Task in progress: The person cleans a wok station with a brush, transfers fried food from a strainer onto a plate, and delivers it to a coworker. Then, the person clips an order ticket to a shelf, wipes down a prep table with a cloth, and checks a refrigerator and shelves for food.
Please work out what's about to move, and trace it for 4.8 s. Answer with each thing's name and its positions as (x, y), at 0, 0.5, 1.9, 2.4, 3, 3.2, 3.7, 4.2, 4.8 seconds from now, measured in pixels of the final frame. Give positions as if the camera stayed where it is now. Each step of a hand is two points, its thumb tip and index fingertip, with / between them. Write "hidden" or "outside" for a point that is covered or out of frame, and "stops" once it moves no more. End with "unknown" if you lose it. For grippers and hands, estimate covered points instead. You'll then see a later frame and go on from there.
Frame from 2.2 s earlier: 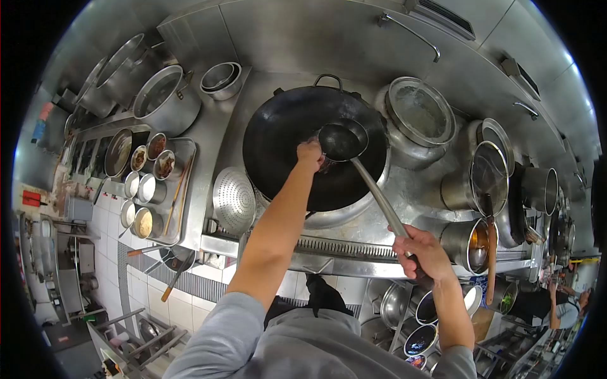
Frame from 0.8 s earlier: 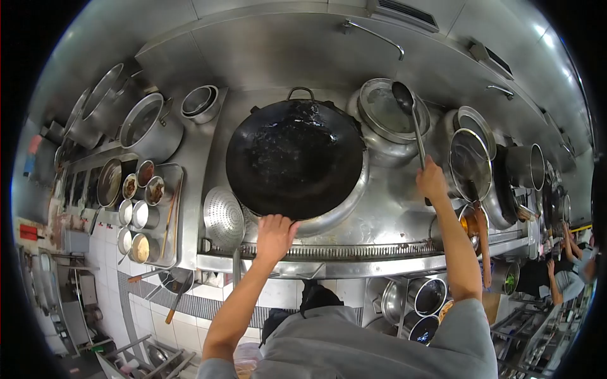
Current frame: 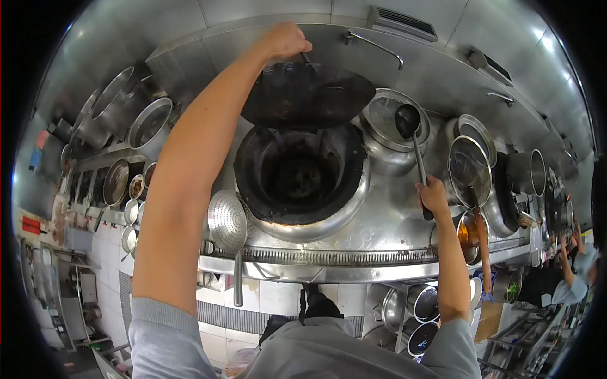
large black wok: (305, 95) (296, 140) (300, 166) stops
long steel ladle with dark grip: (417, 152) (415, 144) (411, 131) (443, 127) (350, 190) (315, 212) (305, 206) (262, 184) (399, 130)
perforated steel skimmer: (229, 223) (229, 223) (214, 206) (283, 161) (289, 150) (291, 148) (295, 151) stops
left hand: (307, 47)/(294, 50) (304, 166)/(288, 175) (231, 285)/(228, 287) (275, 216)/(271, 212) (287, 178)/(293, 183) (276, 179)/(282, 187) (257, 204)/(256, 197) (204, 250)/(205, 243) (216, 238)/(217, 234)
right hand: (419, 184)/(421, 188) (417, 171)/(422, 174) (413, 130)/(418, 135) (449, 137)/(451, 142) (393, 234)/(384, 231) (359, 262)/(352, 258) (348, 255)/(340, 243) (293, 223)/(289, 206) (410, 169)/(414, 158)

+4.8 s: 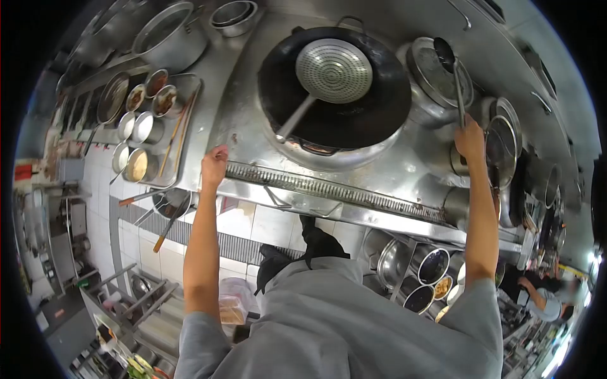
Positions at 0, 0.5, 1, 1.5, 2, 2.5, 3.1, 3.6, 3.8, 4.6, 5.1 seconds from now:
long steel ladle with dark grip: (457, 85) (472, 123) (471, 198) (484, 186) (457, 115) (470, 139) (508, 130) (539, 219) (523, 251) (509, 263) (546, 225)
left hand: (224, 154)/(226, 149) (230, 141)/(225, 128) (230, 153)/(231, 151) (216, 171)/(217, 165) (222, 200)/(221, 194) (246, 205)/(246, 197) (248, 251)/(250, 245) (427, 238)/(424, 234) (469, 223)/(464, 218) (475, 216)/(471, 210) (369, 240)/(369, 231)
right hand: (459, 127)/(464, 118) (492, 150)/(482, 147) (482, 239)/(480, 240) (469, 251)/(483, 236) (468, 135)/(466, 140) (490, 172)/(488, 177) (532, 168)/(520, 164) (544, 241)/(538, 235) (524, 272)/(520, 269) (498, 292)/(501, 286) (527, 270)/(530, 259)

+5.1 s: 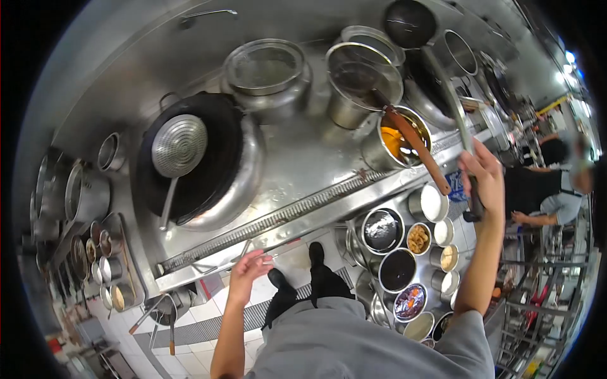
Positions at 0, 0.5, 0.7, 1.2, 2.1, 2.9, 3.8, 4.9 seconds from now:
long steel ladle with dark grip: (446, 85) (236, 117) (203, 161) (195, 181) stops
bamboo wok brush: (473, 103) (473, 103) (473, 103) (473, 103) (473, 103) (467, 103) (494, 86) (359, 172)
left hand: (260, 261)/(262, 253) (233, 295)/(233, 285) (250, 285)/(251, 275) (322, 237)/(320, 228) (373, 204)/(363, 187) (371, 207)/(361, 188) (383, 171)/(372, 162) (300, 260)/(303, 248)
right hand: (465, 155)/(462, 139) (248, 167)/(251, 154) (213, 200)/(219, 196) (421, 149)/(420, 132) (478, 119)/(475, 114) (468, 103)/(465, 96) (497, 93)/(495, 89) (363, 188)/(369, 182)

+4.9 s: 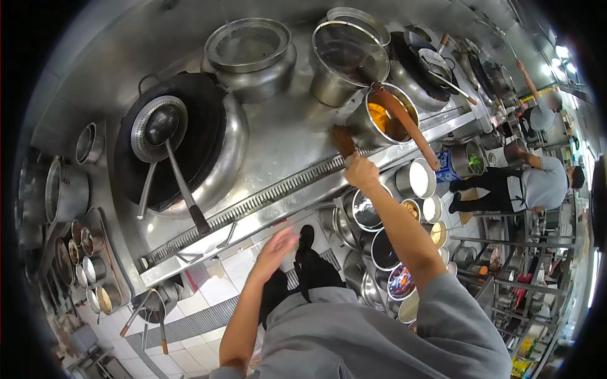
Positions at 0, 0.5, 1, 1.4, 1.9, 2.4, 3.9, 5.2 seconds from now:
long steel ladle with dark grip: (175, 166) (175, 166) (175, 166) (175, 166) (175, 166) (175, 166) (151, 180) (152, 177)
bamboo wok brush: (347, 148) (342, 165) (338, 164) (241, 205) (232, 224) (244, 204) (228, 222) (297, 168)
left hand: (291, 240)/(293, 228) (229, 291)/(230, 284) (236, 333)/(235, 331) (236, 323)/(238, 321) (234, 333)/(234, 332) (231, 326)/(232, 324) (144, 236)/(157, 232) (162, 154)/(158, 156)
right hand: (351, 163)/(357, 157) (343, 172)/(353, 166) (346, 160)/(351, 156) (254, 189)/(264, 186) (249, 217)/(259, 215) (257, 217)/(267, 208) (243, 213)/(246, 206) (313, 179)/(324, 167)

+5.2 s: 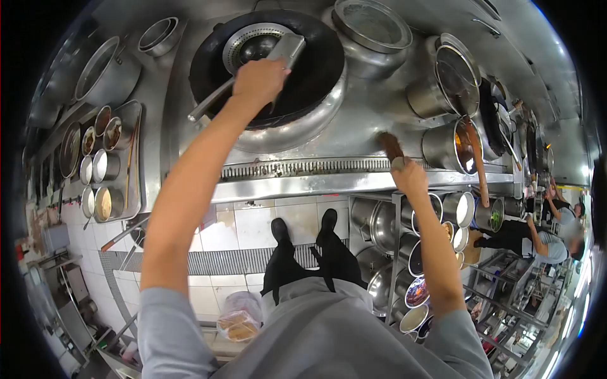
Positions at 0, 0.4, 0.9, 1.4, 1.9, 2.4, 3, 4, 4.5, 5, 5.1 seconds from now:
bamboo wok brush: (394, 153) (349, 161) (269, 161) (216, 174) (213, 170) (226, 182) (415, 39) (437, 13) (482, 70) (506, 120) (505, 121)
folded rectangular steel plate: (285, 55) (274, 68) stops
left hand: (290, 70)/(278, 70) (261, 87)/(256, 80) (135, 257)/(134, 251) (240, 297)/(242, 296) (221, 291)/(222, 289) (231, 286)/(231, 284) (239, 269)/(240, 269) (271, 259)/(268, 257) unknown
right hand: (400, 168)/(410, 163) (342, 162)/(352, 165) (258, 162)/(277, 163) (203, 190)/(221, 181) (215, 207)/(226, 183) (245, 218)/(245, 193) (429, 63)/(437, 58) (430, 11)/(436, 19) unknown

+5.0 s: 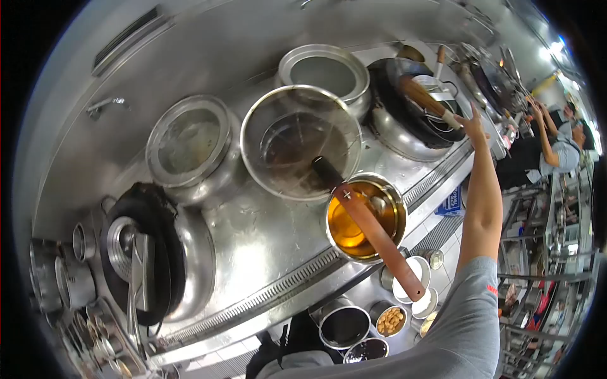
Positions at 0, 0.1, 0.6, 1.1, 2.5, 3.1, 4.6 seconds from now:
left hand: outside outside/(234, 378) (238, 378)/(241, 378) outside outside outside outside
right hand: (455, 116)/(472, 102) (451, 115)/(465, 100) (437, 75)/(431, 48) (188, 374)/(183, 369) (160, 351)/(153, 347) (161, 349)/(158, 350) (168, 347)/(163, 348)

